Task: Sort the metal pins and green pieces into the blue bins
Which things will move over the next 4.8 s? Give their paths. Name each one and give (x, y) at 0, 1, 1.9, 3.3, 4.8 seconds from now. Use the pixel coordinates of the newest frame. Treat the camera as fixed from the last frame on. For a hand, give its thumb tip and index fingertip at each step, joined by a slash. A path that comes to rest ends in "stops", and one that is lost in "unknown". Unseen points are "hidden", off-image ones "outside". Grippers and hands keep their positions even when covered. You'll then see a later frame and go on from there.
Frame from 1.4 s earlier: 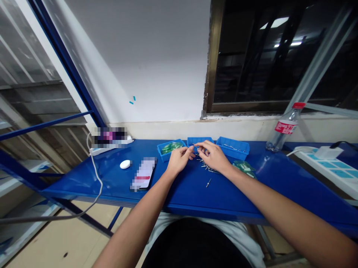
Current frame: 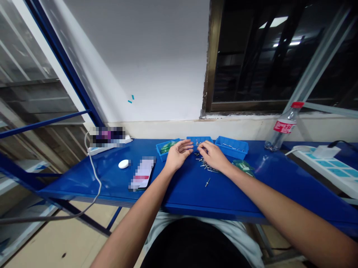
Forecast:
small metal pin: hidden (197, 157) (197, 151) (195, 149) (206, 138)
left hand: (194, 151)/(191, 142) (189, 148)/(189, 143) (196, 150)/(199, 153) (195, 155)/(195, 148) (191, 152)/(192, 145)
right hand: (200, 149)/(199, 152) (200, 160)/(196, 161) (197, 152)/(196, 152) (199, 155)/(195, 151) (210, 140)/(208, 139)

